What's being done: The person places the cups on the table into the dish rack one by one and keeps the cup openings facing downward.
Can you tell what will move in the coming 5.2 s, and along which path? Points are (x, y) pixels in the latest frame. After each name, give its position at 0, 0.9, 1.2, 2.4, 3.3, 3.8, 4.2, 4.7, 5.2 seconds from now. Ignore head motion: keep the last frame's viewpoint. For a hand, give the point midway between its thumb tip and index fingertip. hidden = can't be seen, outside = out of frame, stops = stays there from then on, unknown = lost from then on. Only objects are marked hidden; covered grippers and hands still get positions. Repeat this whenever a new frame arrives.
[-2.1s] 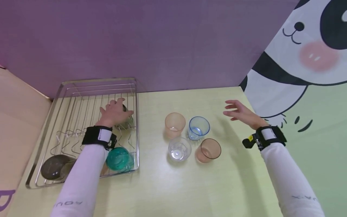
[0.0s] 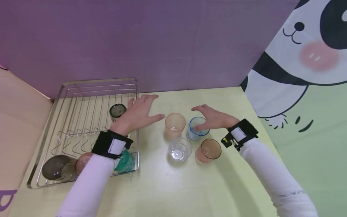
clear blue-rimmed glass: (198, 129) (195, 129) (196, 129) (201, 102) (186, 102) (184, 102) (183, 102) (180, 104) (177, 104)
left hand: (162, 105) (158, 101) (157, 98) (175, 101) (180, 104) (180, 102) (182, 100) (181, 100) (177, 101)
right hand: (194, 119) (192, 128) (193, 127) (206, 97) (195, 95) (193, 94) (193, 94) (190, 97) (188, 96)

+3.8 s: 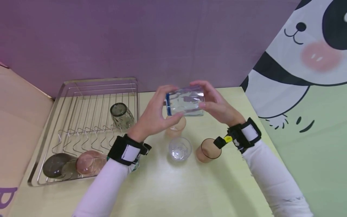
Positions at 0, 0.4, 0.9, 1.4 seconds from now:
clear blue-rimmed glass: (185, 101) (185, 102) (182, 103) (178, 103)

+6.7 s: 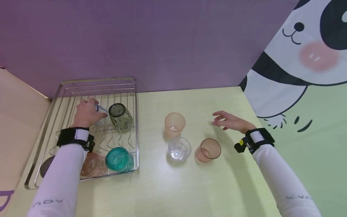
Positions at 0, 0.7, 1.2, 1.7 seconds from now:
left hand: (102, 109) (106, 112) (104, 107) (106, 99)

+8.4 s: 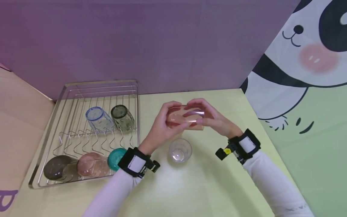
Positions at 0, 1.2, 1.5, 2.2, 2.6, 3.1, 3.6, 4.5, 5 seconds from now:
tall brownish-pink tumbler: (185, 118) (164, 104) (149, 98) (124, 90) (116, 93) (95, 91) (81, 92) (76, 99) (74, 104)
left hand: (184, 114) (161, 102) (147, 96) (123, 87) (114, 90) (95, 88) (81, 88) (74, 94) (75, 98)
right hand: (192, 112) (198, 106) (201, 106) (209, 106) (213, 107) (216, 108) (219, 109) (219, 111) (218, 115)

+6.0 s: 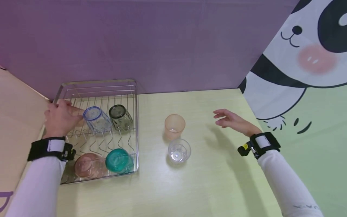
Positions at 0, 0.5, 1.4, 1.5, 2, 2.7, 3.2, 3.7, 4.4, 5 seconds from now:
tall brownish-pink tumbler: (71, 115) (73, 120) stops
left hand: (76, 110) (78, 114) (75, 117) (74, 115) (72, 112) (73, 110) (75, 106) (95, 100) (125, 104) (139, 108)
right hand: (216, 117) (216, 117) (217, 119) (217, 119) (219, 120) (218, 119) (219, 116) (218, 114) (201, 118) (184, 137)

